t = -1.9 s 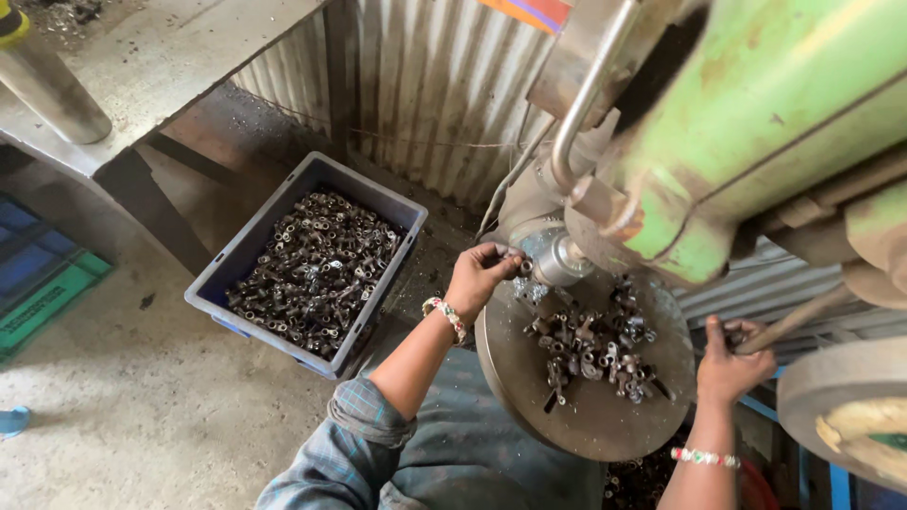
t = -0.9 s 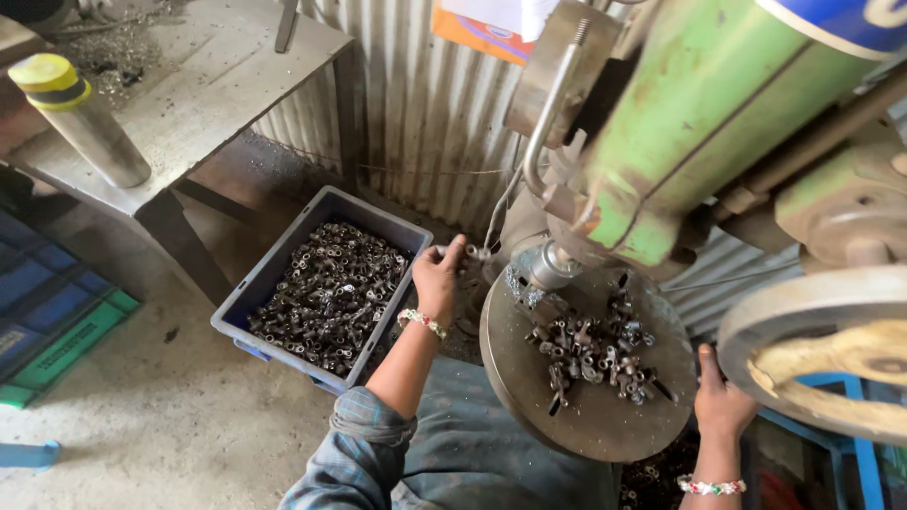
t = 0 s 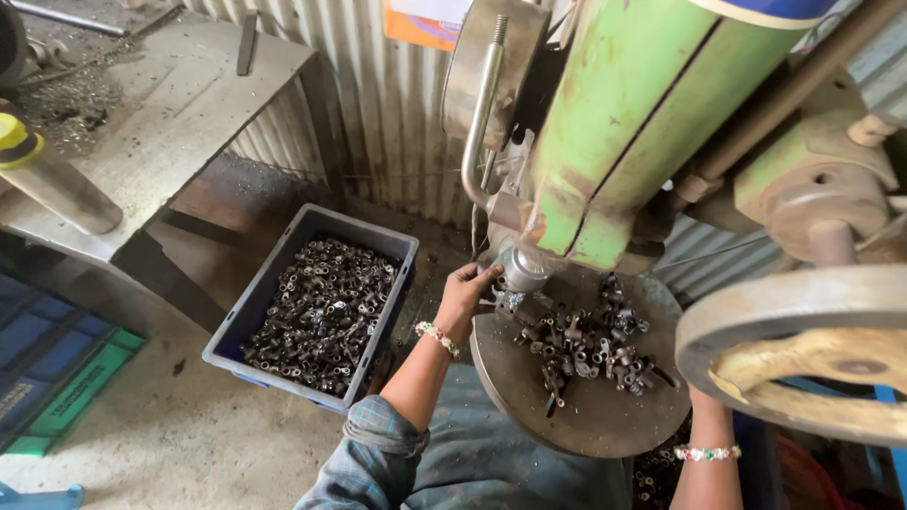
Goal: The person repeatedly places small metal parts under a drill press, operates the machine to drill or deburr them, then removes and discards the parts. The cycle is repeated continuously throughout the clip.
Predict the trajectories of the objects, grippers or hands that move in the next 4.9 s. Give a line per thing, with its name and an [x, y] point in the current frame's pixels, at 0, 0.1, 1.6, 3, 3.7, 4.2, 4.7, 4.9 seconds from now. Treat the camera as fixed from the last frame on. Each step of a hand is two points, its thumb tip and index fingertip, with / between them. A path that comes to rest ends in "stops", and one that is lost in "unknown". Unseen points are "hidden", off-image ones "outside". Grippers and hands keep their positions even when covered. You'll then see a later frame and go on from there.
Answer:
drill press feed lever: hidden [750, 298] hidden [763, 295] [748, 316] [738, 330] [736, 333] [743, 318]
small dark metal part: hidden hidden hidden [501, 280] [496, 277] [472, 273] [482, 275] [491, 285]
left hand: [499, 268]/[494, 281] [499, 271]/[497, 286] [537, 344]/[525, 317] [498, 275]/[502, 275] [496, 273]/[497, 266] [464, 259]/[463, 262] [488, 254]/[475, 269] [495, 261]/[488, 271]
right hand: [694, 305]/[728, 299] [694, 284]/[717, 294] [690, 327]/[729, 313] [708, 282]/[727, 291] [700, 311]/[726, 301] [698, 334]/[727, 313] [699, 335]/[736, 309] [698, 335]/[739, 319]

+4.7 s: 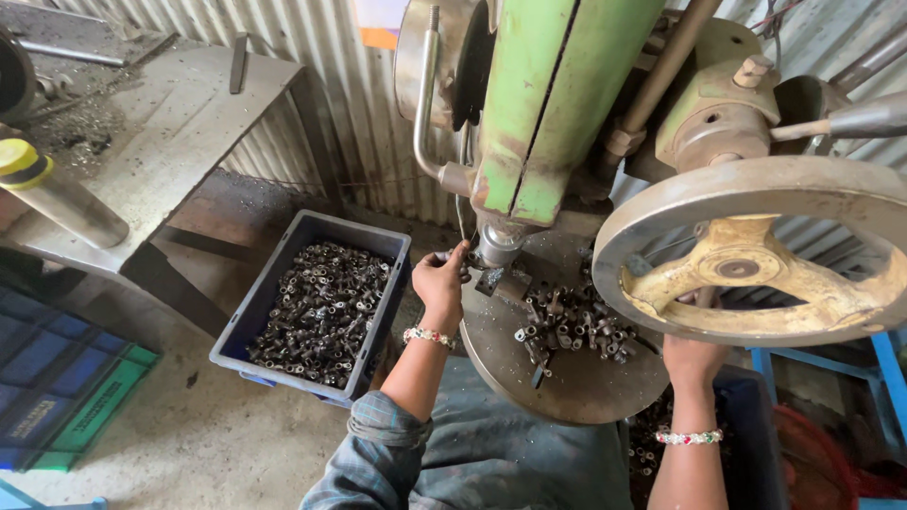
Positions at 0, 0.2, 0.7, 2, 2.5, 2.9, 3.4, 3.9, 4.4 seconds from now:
drill press feed lever: [704, 297] [710, 283] [723, 245] hidden hidden hidden hidden hidden [737, 239]
small dark metal part: [462, 261] [471, 270] [478, 276] [469, 265] [337, 300] hidden hidden hidden hidden
small dark metal part: hidden hidden hidden hidden hidden [535, 330] [461, 280] [483, 269] [484, 269]
left hand: [466, 239]/[455, 255] [474, 246]/[469, 257] [484, 259]/[479, 273] [459, 235]/[460, 244] [353, 288]/[344, 285] [547, 336]/[534, 314] [455, 280]/[454, 271] [475, 263]/[481, 257] [486, 265]/[488, 266]
right hand: [671, 303]/[703, 274] [672, 305]/[709, 285] [678, 226]/[718, 214] [671, 307]/[709, 292] [685, 311]/[729, 280] [679, 303]/[715, 283] [678, 304]/[734, 282] [682, 310]/[713, 288] [694, 211]/[736, 202]

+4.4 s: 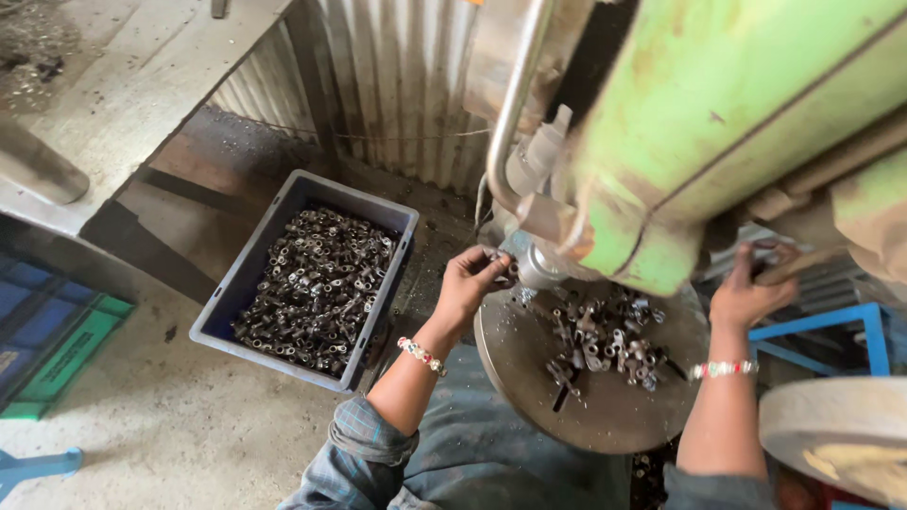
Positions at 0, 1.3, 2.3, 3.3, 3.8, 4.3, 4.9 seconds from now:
drill press feed lever: [791, 268] [745, 322] [781, 265] [760, 365] hidden hidden hidden
small dark metal part: [502, 265] [478, 258] [503, 266] [492, 263] hidden hidden hidden
small dark metal part: hidden hidden hidden hidden hidden [563, 351] [497, 266]
left hand: [504, 261]/[506, 262] [485, 236]/[481, 248] [506, 256]/[501, 274] [488, 256]/[487, 268] [518, 333]/[520, 326] [552, 368]/[554, 353] [489, 267]/[493, 259]
right hand: [748, 228]/[798, 225] [705, 317]/[753, 294] [750, 228]/[751, 245] [716, 360]/[744, 360] [708, 340]/[734, 326] [710, 340]/[765, 328] [712, 337]/[784, 318]

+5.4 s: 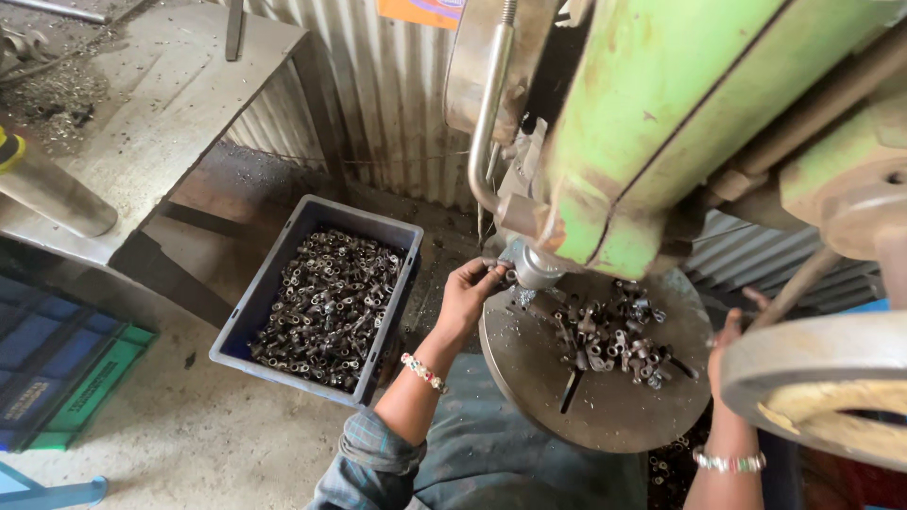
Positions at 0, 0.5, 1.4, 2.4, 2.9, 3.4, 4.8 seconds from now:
drill press feed lever: [788, 296] hidden hidden hidden hidden hidden [741, 325]
small dark metal part: [502, 272] [497, 269] [482, 271] [407, 261] [369, 256] hidden hidden
small dark metal part: hidden hidden hidden hidden hidden [566, 337] [496, 287]
left hand: [500, 270]/[508, 268] [502, 266]/[503, 268] [487, 251]/[481, 266] [508, 261]/[511, 277] [386, 271]/[405, 265] [551, 362]/[568, 336] [495, 268]/[498, 273]
right hand: [749, 306]/[753, 288] [764, 195]/[771, 174] [758, 318]/[733, 303] [755, 183]/[763, 180] [740, 342]/[754, 325] [748, 331]/[734, 317] [773, 334]/[758, 305]

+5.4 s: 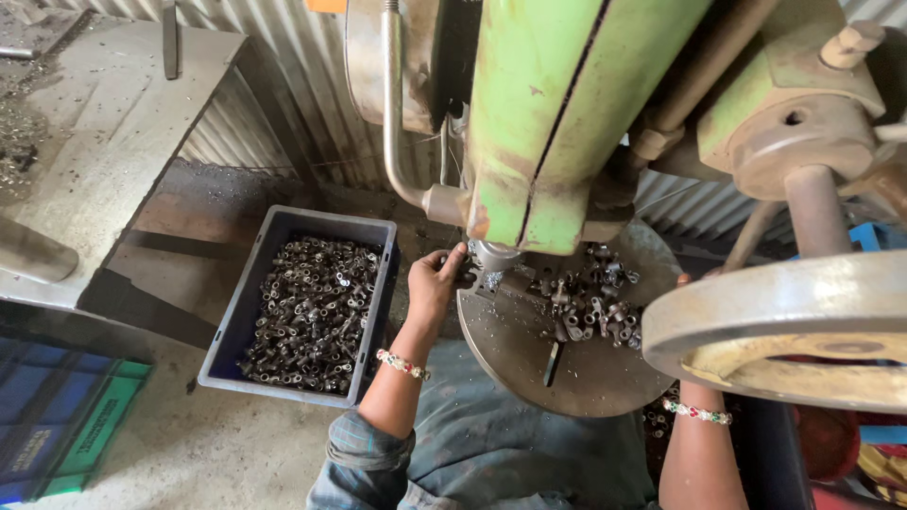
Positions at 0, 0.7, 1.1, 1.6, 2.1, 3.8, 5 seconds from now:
small dark metal part: [463, 266] [476, 258] [466, 254] [454, 250] [454, 253] [441, 248] hidden
left hand: [459, 247]/[466, 263] [474, 242]/[473, 254] [474, 238]/[473, 245] [443, 224]/[433, 245] [453, 234]/[457, 250] [411, 224]/[420, 228] [501, 312]/[482, 295]
right hand: [707, 283]/[712, 275] [697, 213]/[701, 223] [693, 126]/[704, 117] [725, 268]/[709, 254] [687, 273]/[700, 256] [663, 272]/[676, 259] [685, 277]/[697, 260]

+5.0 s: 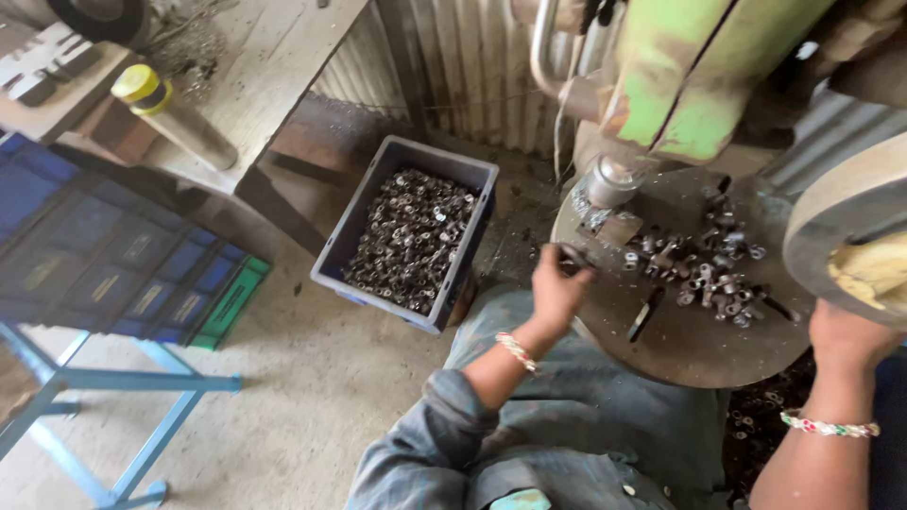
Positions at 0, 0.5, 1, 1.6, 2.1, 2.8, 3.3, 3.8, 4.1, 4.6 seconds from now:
small dark metal part: [572, 258] [571, 208] [574, 206] [536, 187] [562, 196] [578, 203] hidden hidden hidden hidden
small dark metal part: hidden hidden hidden hidden hidden hidden hidden hidden [623, 253] [569, 199]
left hand: [595, 268]/[578, 248] [575, 214]/[576, 201] [579, 201]/[577, 206] [539, 181]/[541, 187] [565, 173]/[559, 194] [584, 194]/[586, 208] [588, 180]/[587, 198] [534, 210]/[544, 209] [630, 280]/[620, 252] [570, 199]/[567, 196]
right hand: [829, 267]/[850, 250] outside [857, 171]/[880, 181] [872, 219]/[867, 214] [855, 243]/[880, 219] [892, 175]/outside [874, 124]/outside [829, 250]/[883, 223] [830, 245]/[848, 233] [831, 235]/[891, 217]

